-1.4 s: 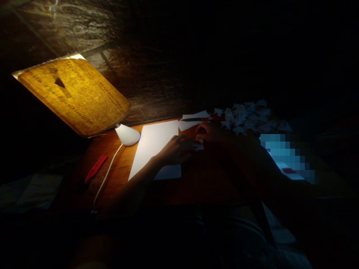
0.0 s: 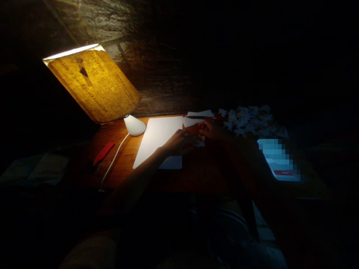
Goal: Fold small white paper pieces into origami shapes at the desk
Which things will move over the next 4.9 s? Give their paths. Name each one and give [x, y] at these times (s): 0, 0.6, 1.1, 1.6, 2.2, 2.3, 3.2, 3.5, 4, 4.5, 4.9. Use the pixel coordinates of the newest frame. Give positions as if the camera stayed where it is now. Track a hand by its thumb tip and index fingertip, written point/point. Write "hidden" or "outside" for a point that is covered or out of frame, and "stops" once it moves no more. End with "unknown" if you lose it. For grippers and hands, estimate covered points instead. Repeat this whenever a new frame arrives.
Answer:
right hand: [199, 133]/[197, 127] [198, 135]/[197, 128] [198, 136]/[198, 128] [200, 134]/[197, 128] [201, 133]/[197, 129] [202, 134]/[197, 129] [201, 135]/[197, 131] [198, 136]/[198, 135] stops

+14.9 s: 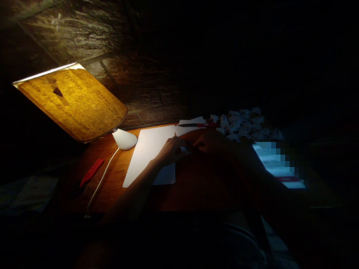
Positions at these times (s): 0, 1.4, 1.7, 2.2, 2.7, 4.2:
left hand: [185, 152]/[188, 148] [186, 153]/[189, 146] [185, 153]/[189, 146] [186, 153]/[189, 146] [186, 152]/[189, 145] [185, 152]/[186, 137]
right hand: [200, 147]/[192, 147] [199, 147]/[193, 148] [198, 147]/[192, 148] [198, 147]/[192, 149] [199, 147]/[192, 148] [191, 145]/[188, 142]

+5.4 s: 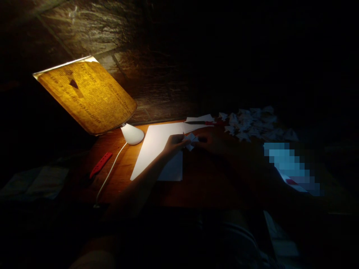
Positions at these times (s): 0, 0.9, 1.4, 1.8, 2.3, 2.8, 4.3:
left hand: [192, 140]/[185, 145] [187, 135]/[185, 137] [189, 136]/[185, 138] [188, 135]/[185, 139] [182, 131]/[183, 132] [189, 140]/[185, 133] [191, 140]/[185, 143]
right hand: [190, 143]/[191, 145] [193, 138]/[191, 138] [194, 136]/[193, 139] [194, 136]/[195, 139] [196, 134]/[196, 135] [197, 135]/[193, 135] [192, 141]/[194, 142]

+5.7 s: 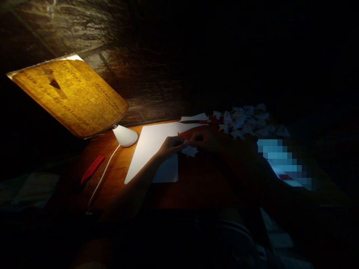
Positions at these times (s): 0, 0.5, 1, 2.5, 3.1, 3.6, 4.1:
left hand: [190, 145]/[181, 149] [188, 141]/[182, 145] [189, 145]/[191, 143] [189, 150]/[191, 150] stops
right hand: [187, 143]/[192, 145] [187, 140]/[192, 143] [191, 139]/[189, 137] [195, 150]/[194, 150] [196, 150]/[193, 151] [193, 147]/[192, 148] [194, 146]/[192, 147]

